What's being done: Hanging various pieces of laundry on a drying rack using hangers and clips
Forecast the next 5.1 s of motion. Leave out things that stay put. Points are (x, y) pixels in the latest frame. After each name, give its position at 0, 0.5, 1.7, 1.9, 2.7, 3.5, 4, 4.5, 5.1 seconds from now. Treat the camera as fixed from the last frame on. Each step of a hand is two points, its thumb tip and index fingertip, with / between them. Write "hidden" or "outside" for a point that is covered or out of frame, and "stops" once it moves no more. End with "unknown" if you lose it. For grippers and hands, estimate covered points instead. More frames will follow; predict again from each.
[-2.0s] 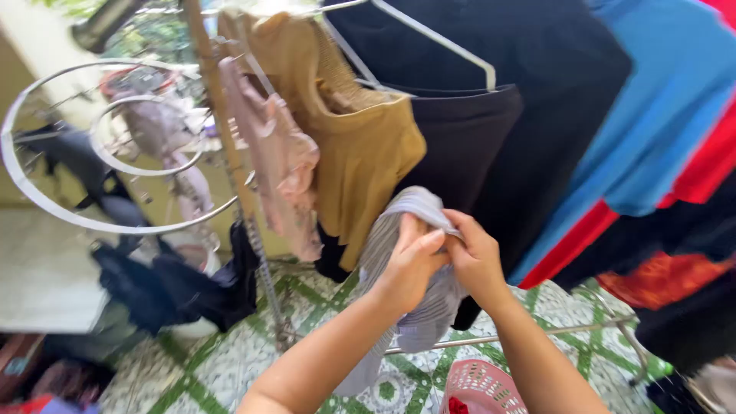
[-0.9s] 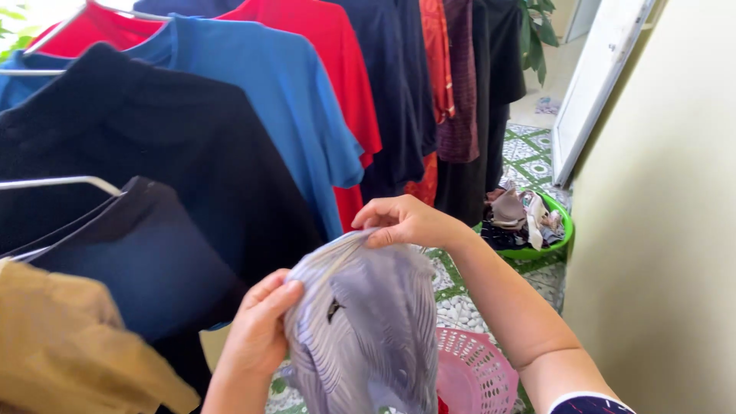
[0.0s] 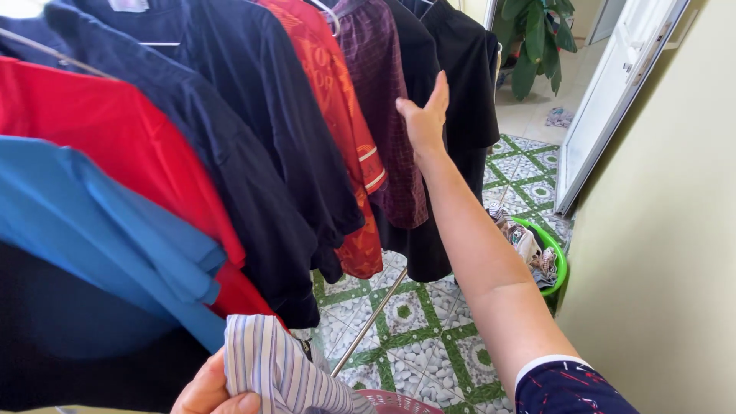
striped collared shirt: (282, 374) (345, 363) (423, 219) (444, 190) (487, 144) (456, 182) (430, 159) (386, 214) (320, 306)
silver wire hanger: hidden hidden hidden hidden outside outside (503, 60) (502, 143) (391, 214)
left hand: (255, 395)/(253, 334) (294, 388)/(287, 326) (419, 234)/(408, 204) (441, 203)/(425, 177) (466, 152)/(456, 131) (447, 183)/(431, 168) (410, 134)/(399, 110) (391, 150)/(380, 109) (339, 225)/(348, 201)
right hand: (400, 102)/(444, 73) (438, 122)/(447, 105) (553, 30)/(544, 38) (539, 3)/(510, 17) (483, 9)/(461, 15) outside unknown

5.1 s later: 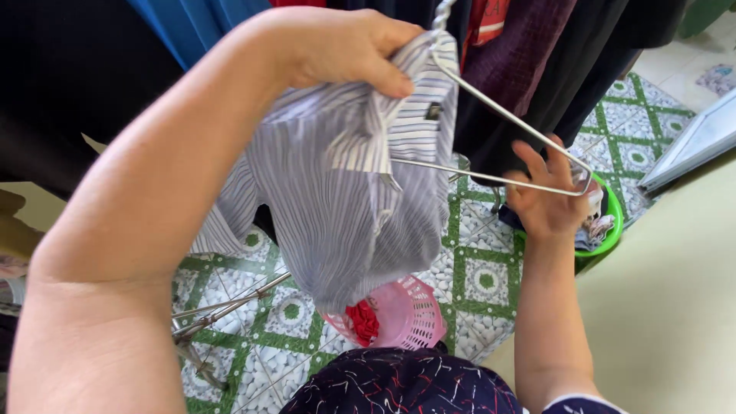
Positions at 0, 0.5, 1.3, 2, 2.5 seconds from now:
striped collared shirt: (345, 178) (313, 191) (260, 182) (285, 197) (303, 203)
silver wire hanger: (466, 127) (390, 181) (348, 182) (325, 102) (281, 119)
left hand: (407, 100)/(430, 79) (322, 116)/(336, 118) (292, 128)/(323, 130) (301, 72)/(301, 56) (257, 119)/(236, 108)
right hand: (595, 187)/(553, 137) (404, 195)/(377, 189) (346, 209)/(334, 192) (477, 195)/(472, 176) (407, 126)/(404, 117)

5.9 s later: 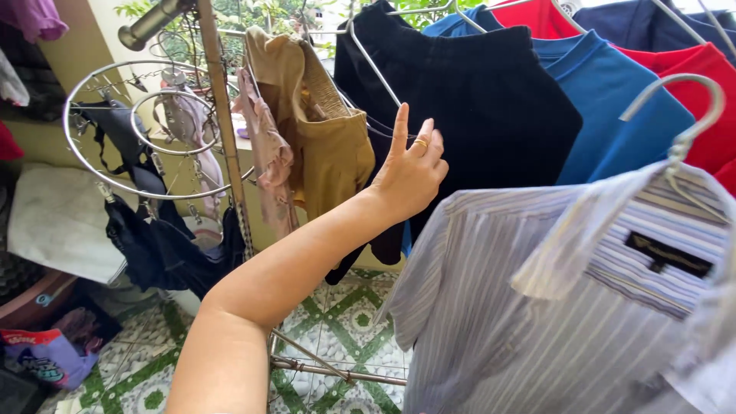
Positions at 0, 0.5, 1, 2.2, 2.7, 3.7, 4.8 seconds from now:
striped collared shirt: hidden (471, 249) (407, 173) (401, 137) stops
silver wire hanger: hidden (486, 94) (427, 0) (503, 4) stops
dark charcoal shorts: (377, 195) (349, 213) (349, 170) (356, 160) stops
navy lettered T-shirt: (655, 25) (655, 25) (655, 25) (655, 25) (655, 25) (614, 183) (631, 195)
left hand: (437, 171)/(437, 162) (383, 172)/(370, 117) (366, 166)/(373, 143) (348, 165)/(351, 125) (439, 208)/(456, 189) (513, 270)/(537, 252) (513, 268)/(530, 223)

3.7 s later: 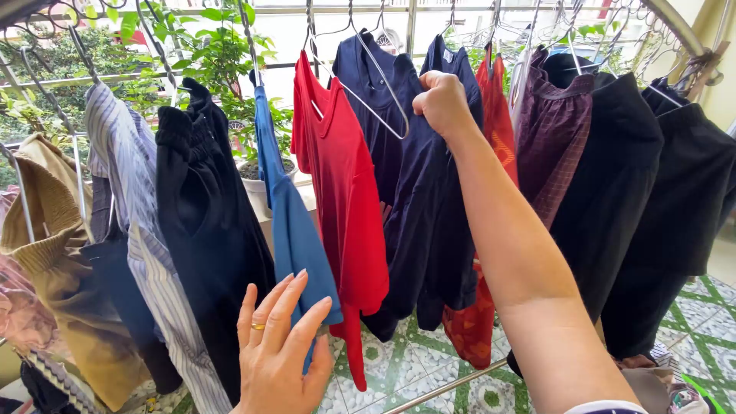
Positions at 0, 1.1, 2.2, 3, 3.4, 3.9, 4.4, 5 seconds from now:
blue T-shirt: (287, 224) (287, 224) (287, 224) (287, 224) (287, 224) (287, 224) (287, 224) (352, 175)
red T-shirt: (345, 201) (345, 201) (345, 201) (390, 206) (401, 188) (405, 196) (368, 240) (368, 240)
navy lettered T-shirt: (403, 184) (430, 182) (448, 183) stops
left hand: (319, 331)/(328, 305) (333, 318)/(322, 270) (344, 342)/(358, 306) (369, 340)/(373, 305) (367, 343)/(371, 311) (357, 348)/(364, 316) (365, 347)/(373, 314) (352, 358)/(360, 325)
right hand: (418, 111)/(415, 102) (454, 88)/(462, 61) (406, 86)/(431, 54) (389, 106)/(379, 61) (410, 94)/(407, 49) (415, 92)/(410, 56) (312, 46)/(351, 2) (364, 89)/(349, 62)

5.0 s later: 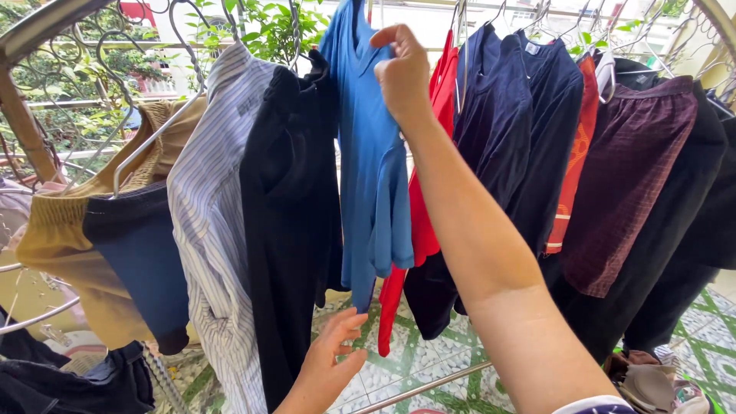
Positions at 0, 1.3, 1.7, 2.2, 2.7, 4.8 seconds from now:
black elastic-waist pants: (287, 224) (296, 199) (321, 209) (318, 213) (328, 229) (316, 307)
blue T-shirt: (370, 161) (374, 226) stops
left hand: (362, 349)/(368, 317) (317, 374)/(324, 341) (309, 376)/(318, 343) (239, 330)/(246, 309) (249, 339)/(257, 319) outside
right hand: (382, 79)/(371, 50) (282, 101)/(265, 66) (321, 100)/(313, 68) (311, 102)/(300, 71) (320, 102)/(314, 80) (466, 327)/(446, 275)

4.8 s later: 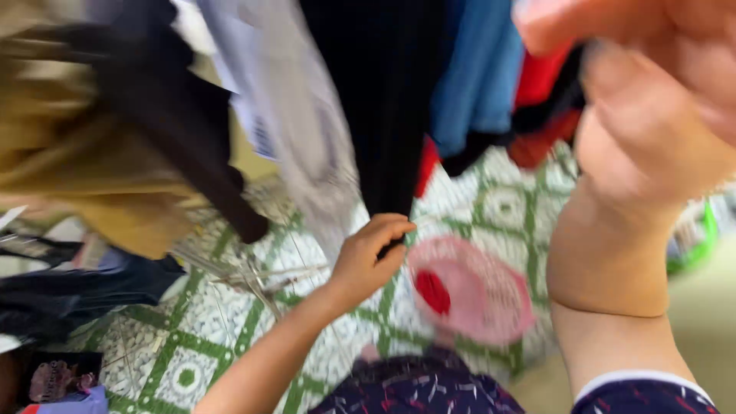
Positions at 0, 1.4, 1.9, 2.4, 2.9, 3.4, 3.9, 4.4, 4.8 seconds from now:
red underwear: (432, 291) (467, 302) (455, 298) (450, 261) (481, 229) (479, 202) (478, 212) (463, 208) (462, 203)
dusty pink underwear: hidden (484, 278) (470, 283) (464, 285) (563, 236) (512, 251) (556, 265) (531, 228) (580, 225)
left hand: (400, 247)/(412, 229) (468, 277)/(469, 276) (454, 301)/(452, 301) (458, 261)/(459, 244) (486, 229)/(490, 217) (489, 191)/(502, 166) (463, 168)/(454, 170) (419, 184)/(431, 170) (402, 191)/(400, 190)
right hand: (605, 72)/(570, 9) (476, 306)/(488, 297) (476, 290)/(478, 284) (472, 288)/(472, 285) (567, 250)/(569, 244) (511, 230)/(505, 219) (522, 217)/(522, 208) (530, 186)/(532, 187) (544, 182)/(524, 164)

